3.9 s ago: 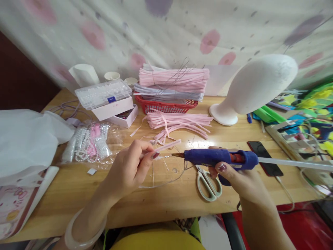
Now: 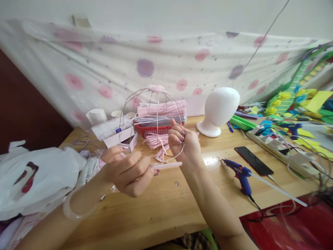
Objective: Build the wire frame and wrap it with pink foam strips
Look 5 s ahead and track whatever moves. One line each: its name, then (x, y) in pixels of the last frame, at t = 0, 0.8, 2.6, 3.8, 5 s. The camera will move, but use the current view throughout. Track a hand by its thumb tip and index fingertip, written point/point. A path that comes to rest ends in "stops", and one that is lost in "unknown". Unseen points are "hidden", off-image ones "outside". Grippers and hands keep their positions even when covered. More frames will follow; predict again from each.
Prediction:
long pink foam strip: (164, 166) (162, 159) hidden (148, 150) (153, 157)
dome-shaped wire frame with pink hub: (153, 118) (163, 116) (158, 126) (156, 172) (162, 167)
right hand: (176, 126)/(180, 118) (189, 124)/(193, 111) (184, 126)/(190, 124) (169, 153)/(167, 149) (176, 165)/(177, 165)

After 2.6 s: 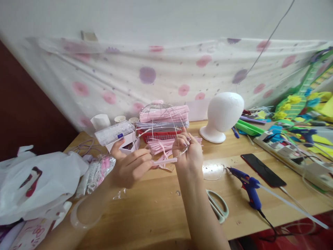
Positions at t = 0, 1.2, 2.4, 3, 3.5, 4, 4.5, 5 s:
long pink foam strip: hidden (147, 157) (152, 165) (157, 164) (158, 165) (156, 159) (154, 160) (153, 164)
dome-shaped wire frame with pink hub: (159, 132) (154, 176) (159, 170) (162, 168) (163, 169) (163, 175) (160, 181) (159, 185)
right hand: (185, 132)/(190, 131) (169, 161)/(166, 156) (175, 174)/(176, 174) (179, 172)/(179, 173) (180, 173)/(181, 173) (178, 165)/(180, 169) (175, 163)/(177, 169) (174, 167)/(169, 155)

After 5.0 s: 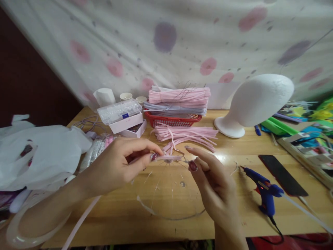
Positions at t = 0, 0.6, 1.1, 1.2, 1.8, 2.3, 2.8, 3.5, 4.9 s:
long pink foam strip: (164, 158) (165, 158) (164, 158) (164, 158) (164, 159) (164, 160) (165, 160) (158, 160) (113, 188)
dome-shaped wire frame with pink hub: (171, 186) (170, 184) (169, 182) (169, 183) (168, 187) (168, 188) (169, 184) (160, 192) (159, 205)
left hand: (149, 154)/(160, 157) (147, 154)/(161, 159) (147, 153)/(160, 157) (147, 153)/(160, 157) (148, 154)/(161, 159) (148, 156)/(161, 160) (148, 157)/(160, 159) (146, 163)/(154, 160) (157, 155)/(164, 154)
right hand: (191, 166)/(186, 150) (190, 166)/(181, 155) (189, 166)/(181, 160) (189, 167)/(180, 161) (190, 167)/(180, 161) (190, 169)/(180, 162) (190, 168)/(180, 164) (185, 167)/(175, 160) (176, 161)/(173, 158)

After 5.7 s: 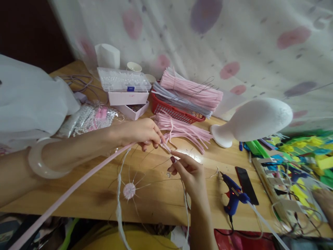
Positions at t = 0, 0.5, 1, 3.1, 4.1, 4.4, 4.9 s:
long pink foam strip: (101, 165) (99, 162) (100, 161) (142, 119) (125, 110) (133, 111) (103, 105)
dome-shaped wire frame with pink hub: (148, 194) (145, 192) (145, 191) (186, 193) (188, 182) (187, 181) (190, 183)
left hand: (160, 145)/(164, 146) (159, 145)/(162, 146) (158, 146)/(162, 146) (152, 146)/(149, 140) (144, 150)/(136, 145) (141, 149)/(134, 143) (141, 146)/(133, 145)
right hand: (171, 159)/(169, 153) (169, 157)/(168, 156) (167, 158)/(166, 156) (168, 166)/(164, 164) (159, 166)/(154, 166) (157, 168)/(152, 168) (156, 168)/(149, 169)

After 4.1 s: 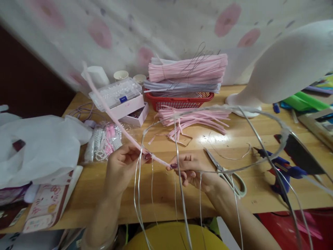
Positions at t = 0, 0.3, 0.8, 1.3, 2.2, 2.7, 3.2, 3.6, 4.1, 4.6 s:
long pink foam strip: (120, 126) (128, 123) (97, 131) (106, 118) (133, 126) (128, 121) (128, 124) (128, 123) (135, 128) (90, 129)
dome-shaped wire frame with pink hub: (208, 177) (207, 176) (210, 177) (211, 177) (200, 176) (186, 163) (181, 178) (172, 185) (155, 198) (103, 220)
left hand: (151, 156)/(143, 154) (149, 156)/(141, 152) (147, 154)/(141, 155) (149, 153)/(140, 153) (149, 150)/(142, 148) (154, 150)/(145, 149) (155, 152)/(147, 152) (153, 150)/(149, 150) (149, 152)/(145, 152) (128, 157)/(125, 158)
right hand: (172, 168)/(168, 168) (171, 170)/(167, 170) (169, 171)/(164, 172) (168, 171)/(164, 173) (168, 170)/(165, 172) (169, 170)/(171, 172) (167, 174)/(171, 176) (166, 173)/(170, 177) (163, 173)/(166, 179) (158, 159)/(167, 175)

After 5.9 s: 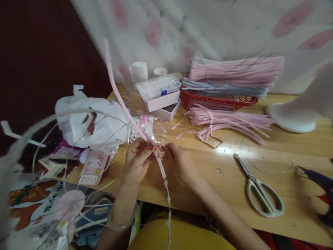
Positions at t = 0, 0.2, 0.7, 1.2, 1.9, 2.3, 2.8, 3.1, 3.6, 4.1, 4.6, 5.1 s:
long pink foam strip: (129, 117) (158, 117) (211, 113) (224, 118) (230, 119) (215, 115) (227, 120) (220, 117) (224, 119) (214, 118) (210, 118) (213, 119)
dome-shaped wire frame with pink hub: (88, 184) (125, 182) (235, 201) (243, 203) (247, 206) (242, 204) (251, 208) (244, 204) (247, 207) (243, 204) (232, 197) (238, 195)
small white square piece: hidden (196, 155) hidden hidden (208, 172) (213, 176) (209, 174) (210, 180) (206, 176) (215, 181) (204, 190) hidden
left hand: (158, 146)/(152, 144) (179, 147)/(170, 146) (208, 160)/(202, 155) (208, 160)/(202, 156) (211, 163)/(204, 160) (207, 162)/(202, 159) (214, 167)/(207, 163) (214, 167)/(206, 162) (212, 167)/(206, 163) (212, 166)/(204, 162) (205, 159)/(196, 158) (201, 158)/(196, 158)
right hand: (165, 150)/(162, 152) (197, 157)/(191, 159) (219, 184)/(214, 189) (215, 179)/(211, 184) (211, 173)/(209, 174) (214, 175)/(214, 178) (214, 174)/(212, 175) (214, 180)/(214, 181) (212, 176)/(213, 178) (221, 179)/(220, 182) (218, 188)/(211, 192) (211, 175)/(203, 179)

